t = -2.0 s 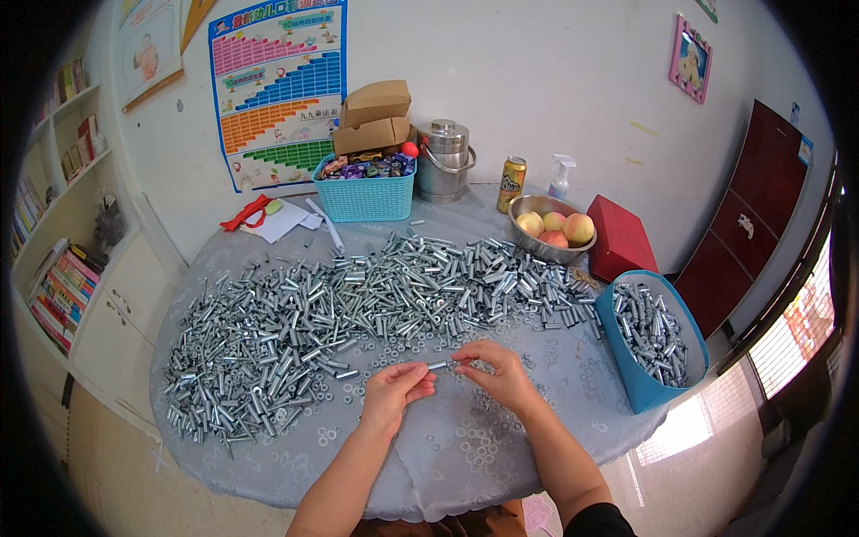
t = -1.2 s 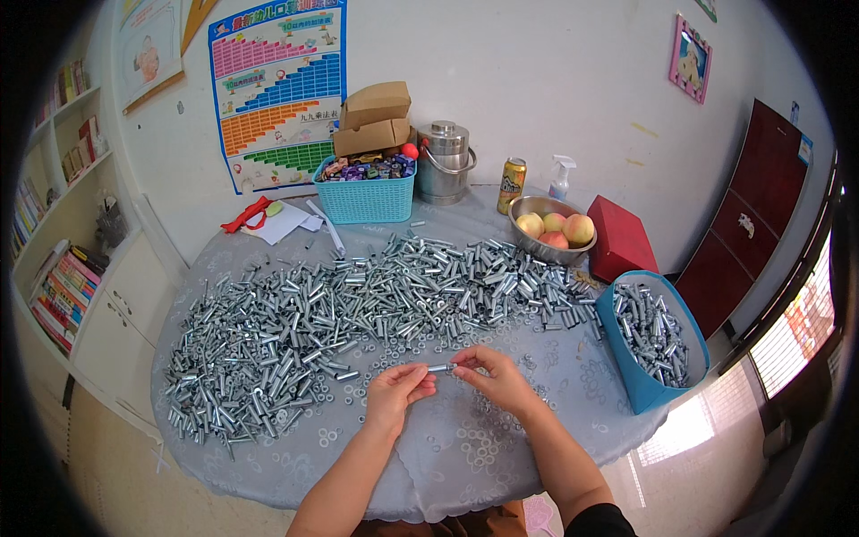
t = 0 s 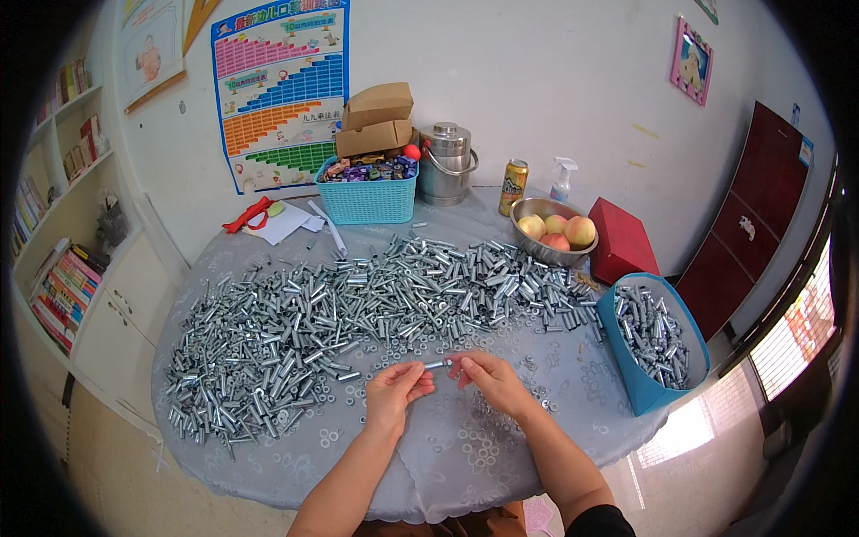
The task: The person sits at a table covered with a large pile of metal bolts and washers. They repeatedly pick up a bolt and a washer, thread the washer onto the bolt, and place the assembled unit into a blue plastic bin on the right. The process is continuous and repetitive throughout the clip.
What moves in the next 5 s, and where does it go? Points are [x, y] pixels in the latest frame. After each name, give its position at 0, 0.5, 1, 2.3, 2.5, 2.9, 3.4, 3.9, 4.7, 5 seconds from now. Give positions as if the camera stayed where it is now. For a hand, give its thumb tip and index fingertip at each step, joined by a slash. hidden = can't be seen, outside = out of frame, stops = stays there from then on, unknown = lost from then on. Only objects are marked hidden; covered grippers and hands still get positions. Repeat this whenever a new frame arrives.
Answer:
metal bolt: [435, 365] [448, 373] [529, 315] hidden hidden hidden hidden hidden hidden hidden
metal bolt: hidden hidden hidden [496, 311] [493, 306] [471, 315] [450, 363] [447, 353] [434, 369] [428, 371]
left hand: [418, 367]/[421, 366] [429, 371]/[432, 366] [413, 361]/[416, 350] [383, 349]/[389, 344] [385, 350]/[391, 345] [391, 352]/[396, 346] [439, 371]/[434, 363] [411, 362]/[410, 359] [435, 377]/[432, 356] [428, 373]/[425, 352]
right hand: [467, 359]/[452, 367] [473, 356]/[457, 365] [533, 318]/[534, 311] [498, 316]/[503, 309] [493, 312]/[500, 306] [471, 316]/[482, 311] [450, 370]/[455, 357] [467, 364]/[461, 353] [485, 348]/[481, 337] [488, 368]/[491, 362]

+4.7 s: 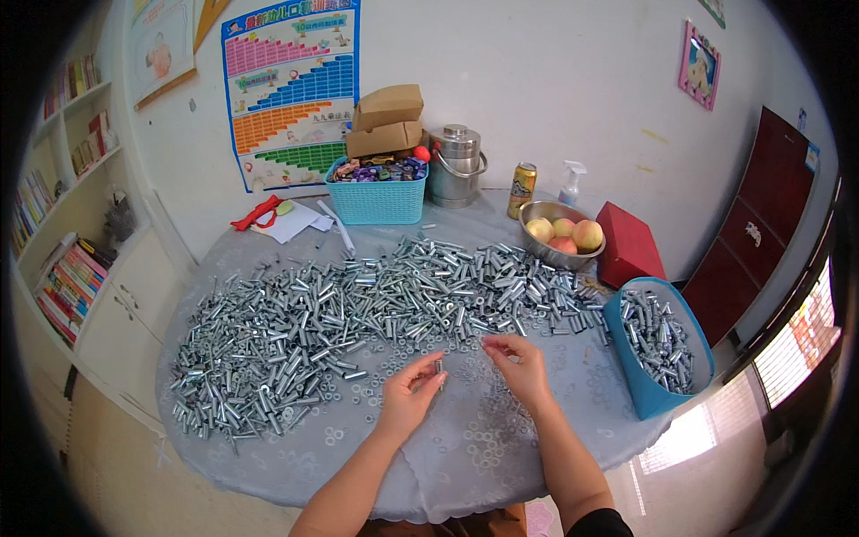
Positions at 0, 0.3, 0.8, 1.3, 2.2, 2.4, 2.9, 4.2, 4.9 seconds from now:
metal washer: hidden hidden hidden hidden [469, 377] [452, 381] [450, 372] hidden hidden
left hand: [442, 377]/[439, 356] [435, 373]/[432, 353] [434, 375]/[433, 355] [436, 373]/[433, 353] [427, 368]/[425, 359] [422, 366]/[420, 362] [422, 369]/[423, 370] [418, 366]/[421, 361] [430, 371]/[434, 371]
right hand: [491, 350]/[488, 339] [494, 369]/[497, 364] [491, 374]/[495, 369] [495, 375]/[496, 369] [477, 379]/[480, 372] [458, 385]/[460, 378] [458, 379]/[456, 366] [537, 363]/[544, 359] [475, 368]/[473, 356]

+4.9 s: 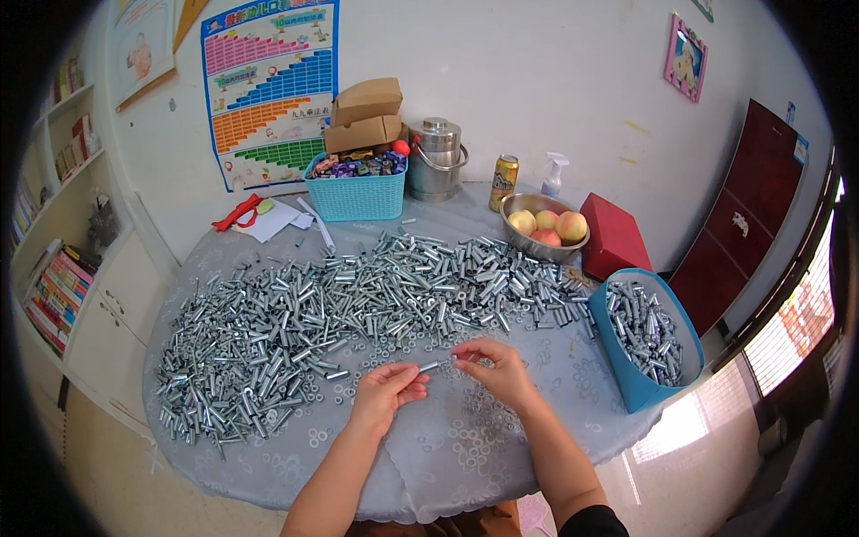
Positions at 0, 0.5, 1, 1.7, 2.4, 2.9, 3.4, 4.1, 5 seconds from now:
metal bolt: [428, 367] [435, 372] [426, 362] [440, 372] [665, 326] hidden hidden hidden hidden
left hand: [412, 368]/[416, 369] [419, 373]/[423, 370] [410, 366]/[413, 362] [427, 376]/[428, 364] [393, 355]/[396, 345] [329, 337]/[333, 332] [350, 343]/[356, 339] [359, 345]/[365, 341] unknown
right hand: [458, 365]/[456, 352] [458, 360]/[457, 374] [464, 353]/[451, 367] [443, 379]/[438, 366] [668, 324]/[668, 322] [496, 389]/[507, 363] [488, 442]/[487, 382] [466, 485]/[437, 466] [444, 488]/[412, 462]

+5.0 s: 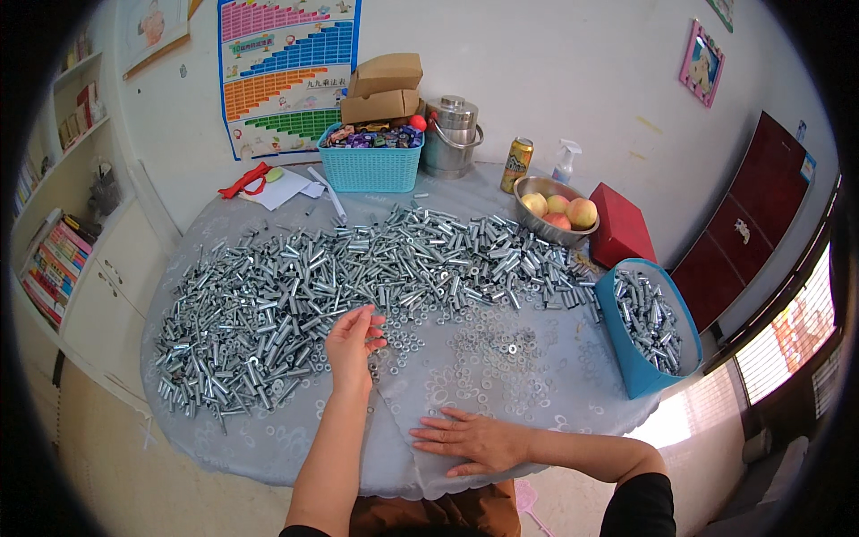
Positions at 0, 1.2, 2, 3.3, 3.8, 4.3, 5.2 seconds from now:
metal bolt: hidden hidden hidden [438, 284] [435, 341] [422, 340] [434, 344]
right hand: [451, 464]/[420, 437] [475, 386]/[481, 331] [393, 396]/[384, 362] [439, 295]/[443, 290] [450, 352]/[451, 342] [443, 357]/[444, 338] [445, 354]/[440, 333]

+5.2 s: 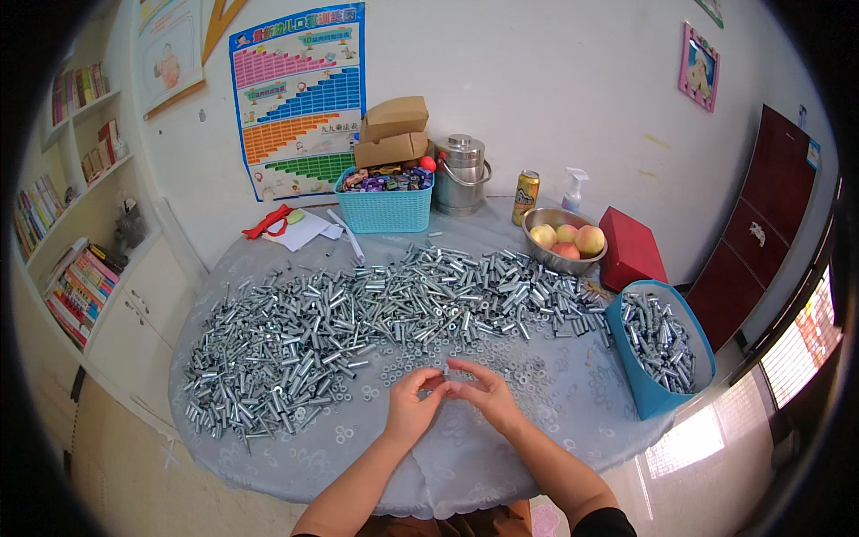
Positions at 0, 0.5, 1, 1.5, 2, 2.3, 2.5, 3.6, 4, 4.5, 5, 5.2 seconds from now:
metal washer: hidden hidden hidden hidden [481, 398] [475, 377] [474, 375] stops
left hand: [447, 386]/[443, 374] [444, 382]/[446, 373] [429, 372]/[431, 366] [428, 372]/[430, 366] [432, 375]/[434, 369] [433, 377]/[435, 373] stops
right hand: [456, 384]/[452, 364] [474, 371]/[461, 369] [487, 385]/[485, 377] [485, 396]/[485, 388] [484, 402]/[487, 393] [478, 380]/[478, 373] [479, 377]/[479, 369] [475, 379]/[466, 362] [474, 379]/[464, 362] [475, 375]/[466, 361] stops

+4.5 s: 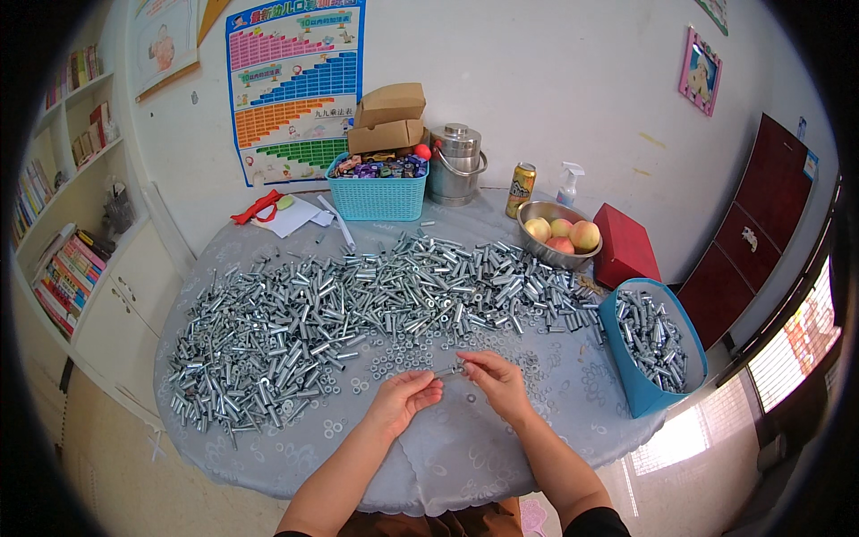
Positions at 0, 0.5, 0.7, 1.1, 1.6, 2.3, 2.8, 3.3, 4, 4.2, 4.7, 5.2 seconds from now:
metal bolt: [450, 372] [450, 371] [450, 371] [450, 370] [449, 370] [413, 349] [429, 359] [439, 369] [439, 366] [440, 365] [440, 366] [450, 373]
right hand: [469, 369]/[460, 354] [470, 369]/[464, 357] [471, 370]/[465, 359] [473, 366]/[466, 359] [468, 370]/[466, 360] [448, 385]/[442, 372] [449, 381]/[449, 369] [460, 373]/[460, 358] [473, 357]/[458, 368] [472, 360]/[457, 364] [473, 361]/[458, 364] [466, 369]/[462, 373]

